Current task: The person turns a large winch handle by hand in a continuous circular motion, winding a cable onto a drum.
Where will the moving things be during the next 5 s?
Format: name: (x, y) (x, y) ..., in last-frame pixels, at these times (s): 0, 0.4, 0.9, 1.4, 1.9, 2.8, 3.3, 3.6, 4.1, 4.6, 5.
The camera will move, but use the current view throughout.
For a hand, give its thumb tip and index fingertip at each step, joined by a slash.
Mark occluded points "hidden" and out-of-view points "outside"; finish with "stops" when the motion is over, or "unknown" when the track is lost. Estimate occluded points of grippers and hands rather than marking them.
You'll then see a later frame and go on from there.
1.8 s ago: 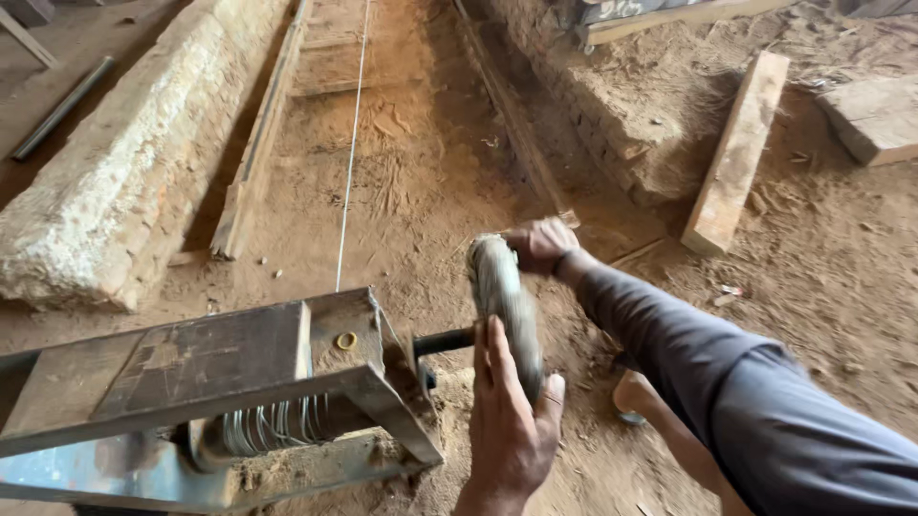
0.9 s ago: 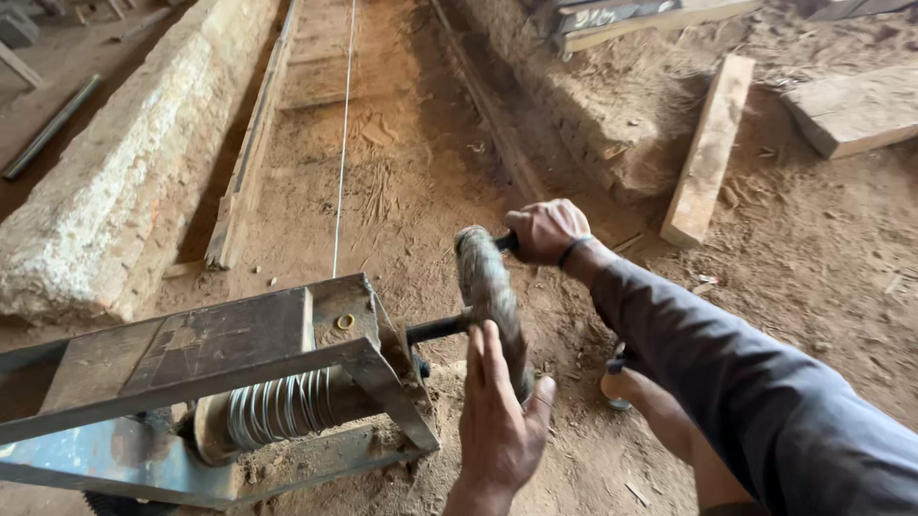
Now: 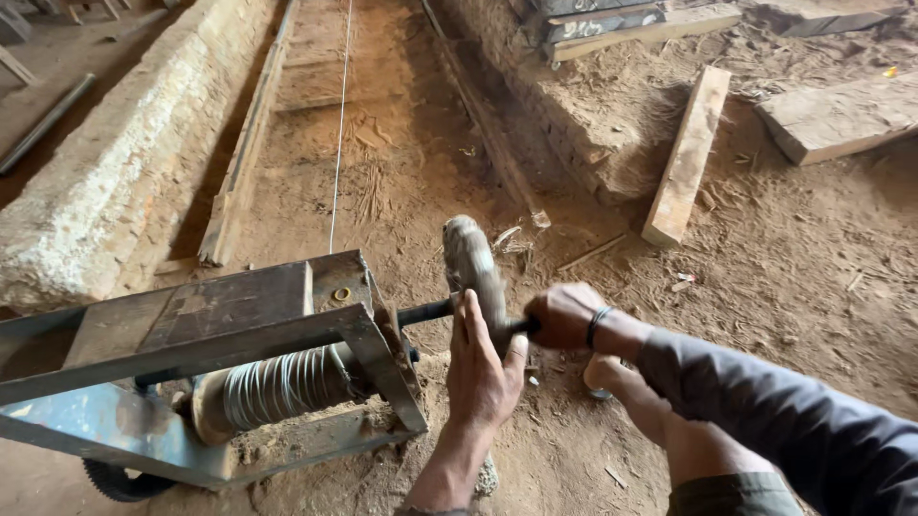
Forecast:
left hand: (523, 335)/(465, 289) (530, 331)/(470, 278) (511, 330)/(463, 286) (516, 326)/(462, 282) (508, 316)/(461, 277) (522, 316)/(465, 269) (514, 331)/(458, 281) (511, 335)/(457, 288) (534, 329)/(474, 274) (514, 328)/(461, 277) (522, 333)/(459, 285)
right hand: (520, 325)/(537, 327) (493, 225)/(504, 224) (514, 372)/(526, 369) (489, 242)/(513, 234) (503, 317)/(509, 313) (484, 218)/(493, 217) (509, 356)/(517, 351) (516, 332)/(535, 330) (487, 226)/(485, 220) (518, 378)/(528, 375) (517, 287)/(534, 284)

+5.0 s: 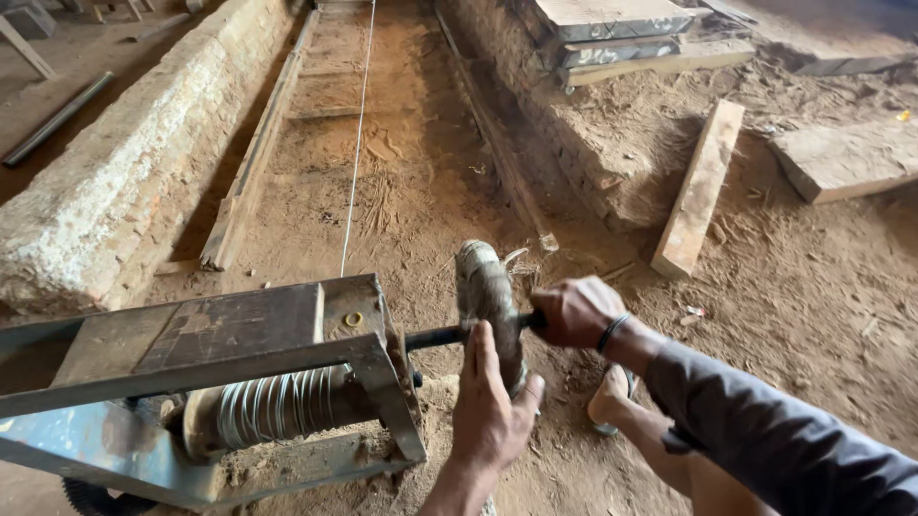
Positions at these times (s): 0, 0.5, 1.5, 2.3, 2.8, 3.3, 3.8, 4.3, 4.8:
left hand: (539, 369)/(474, 314) (547, 362)/(479, 310) (541, 386)/(478, 328) (538, 366)/(475, 313) (553, 390)/(487, 323) (559, 388)/(495, 320) (529, 374)/(474, 316) (553, 392)/(492, 324) (541, 382)/(481, 314)
right hand: (532, 316)/(549, 314) (509, 265)/(511, 261) (515, 308)/(549, 302) (527, 395)/(533, 391) (521, 283)/(542, 280) (515, 309)/(518, 304) (543, 402)/(549, 394) (504, 247)/(521, 238) (535, 401)/(540, 398)

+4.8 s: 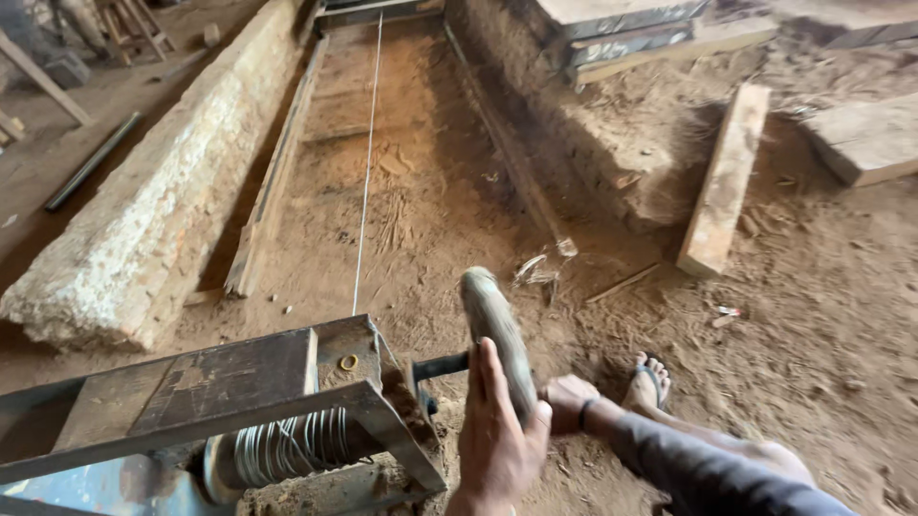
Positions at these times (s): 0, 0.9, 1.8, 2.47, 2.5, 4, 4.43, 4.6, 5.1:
cloth-wrapped winch handwheel with crank handle: (498, 348) (502, 338) (504, 327) (492, 346) (490, 344) (487, 330) (503, 339) (497, 344) (484, 342)
left hand: (543, 397)/(480, 331) (554, 432)/(496, 361) (563, 435)/(501, 358) (550, 417)/(485, 357) (551, 419)/(486, 360) (553, 440)/(482, 367) (555, 438)/(493, 368) (554, 433)/(489, 359) (537, 419)/(467, 359)
right hand: (545, 409)/(551, 406) (524, 334)/(538, 335) (511, 261)/(522, 263) (536, 395)/(555, 391) (533, 381)/(552, 380) (516, 299)/(539, 294) (521, 291)/(524, 289) (517, 342)/(521, 341) (518, 355)/(547, 352)

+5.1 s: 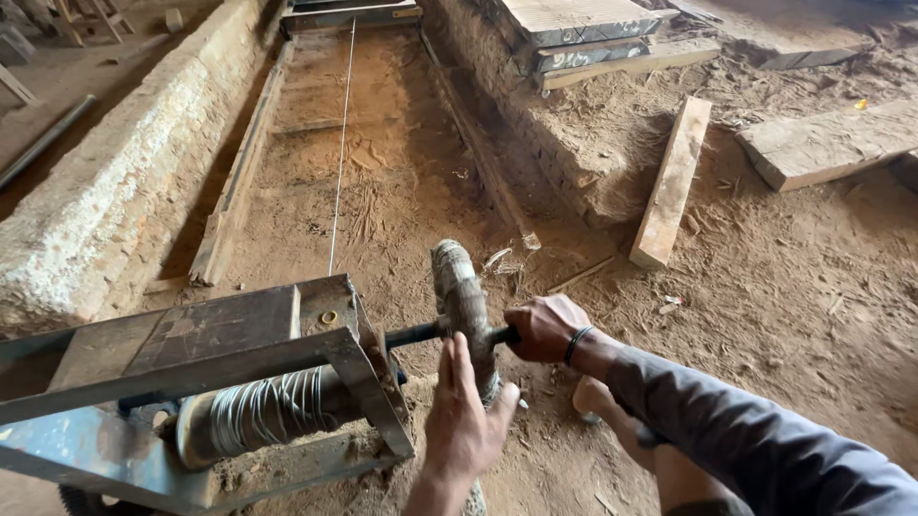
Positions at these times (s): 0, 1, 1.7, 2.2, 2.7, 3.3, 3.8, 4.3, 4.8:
cloth-wrapped winch handwheel with crank handle: (465, 320) (462, 324) (472, 330) (452, 322) (461, 321) (450, 322) (476, 308) (459, 313) (467, 297)
left hand: (512, 384)/(449, 331) (502, 353)/(452, 313) (509, 318)/(463, 272) (500, 345)/(448, 299) (502, 344)/(456, 287) (488, 336)/(442, 291) (502, 334)/(456, 284) (490, 329)/(445, 283) (512, 336)/(456, 283)
right hand: (495, 334)/(521, 331) (509, 389)/(515, 385) (477, 290)/(474, 283) (490, 341)/(470, 351) (475, 272)/(478, 275) (502, 366)/(500, 364) (486, 265)/(488, 260) (507, 390)/(510, 389) (483, 239)/(492, 231)

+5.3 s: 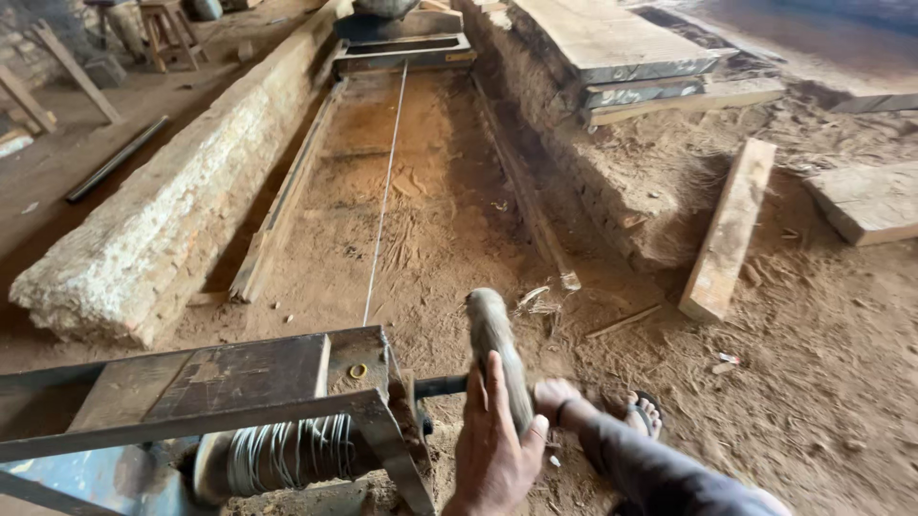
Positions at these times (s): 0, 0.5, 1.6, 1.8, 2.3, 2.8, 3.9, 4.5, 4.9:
cloth-wrapped winch handwheel with crank handle: (499, 370) (494, 372) (494, 387) (495, 378) (493, 372) (488, 373) (490, 362) (499, 361) (490, 375)
left hand: (543, 418)/(485, 352) (543, 434)/(479, 367) (505, 320)/(483, 294) (501, 272)/(469, 250) (555, 430)/(503, 356) (543, 415)/(483, 359) (540, 425)/(484, 356) (538, 396)/(484, 332) (544, 426)/(482, 361)
right hand: (525, 408)/(531, 401) (530, 335)/(538, 329) (534, 371)/(534, 365) (510, 297)/(510, 283) (525, 404)/(533, 404) (510, 310)/(527, 309) (515, 324)/(537, 323) (529, 439)/(544, 435) (519, 325)/(539, 321)

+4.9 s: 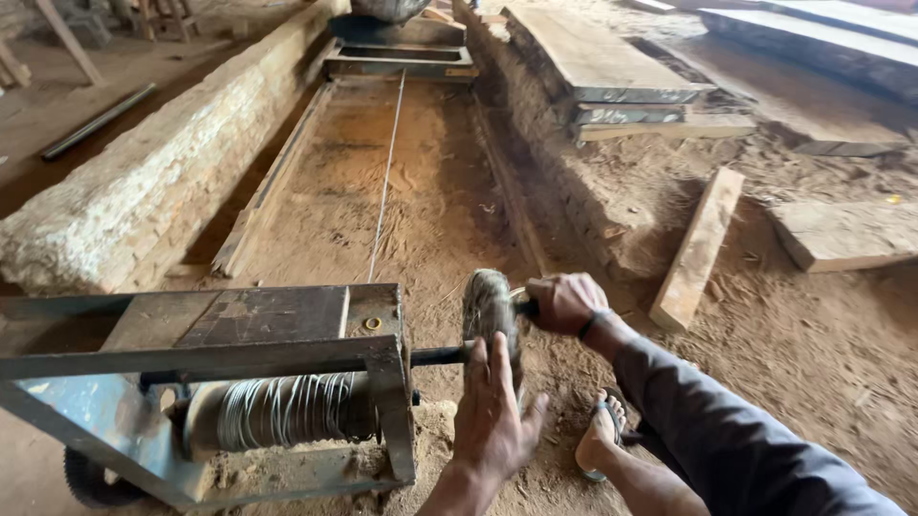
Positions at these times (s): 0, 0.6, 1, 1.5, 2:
left hand: (542, 390)/(489, 329) (539, 391)/(497, 327) (545, 398)/(485, 335) (548, 411)/(498, 329) (542, 408)/(489, 338)
right hand: (520, 303)/(539, 301) (531, 406)/(546, 401) (534, 365)/(537, 369) (507, 307)/(514, 304) (527, 392)/(540, 395)

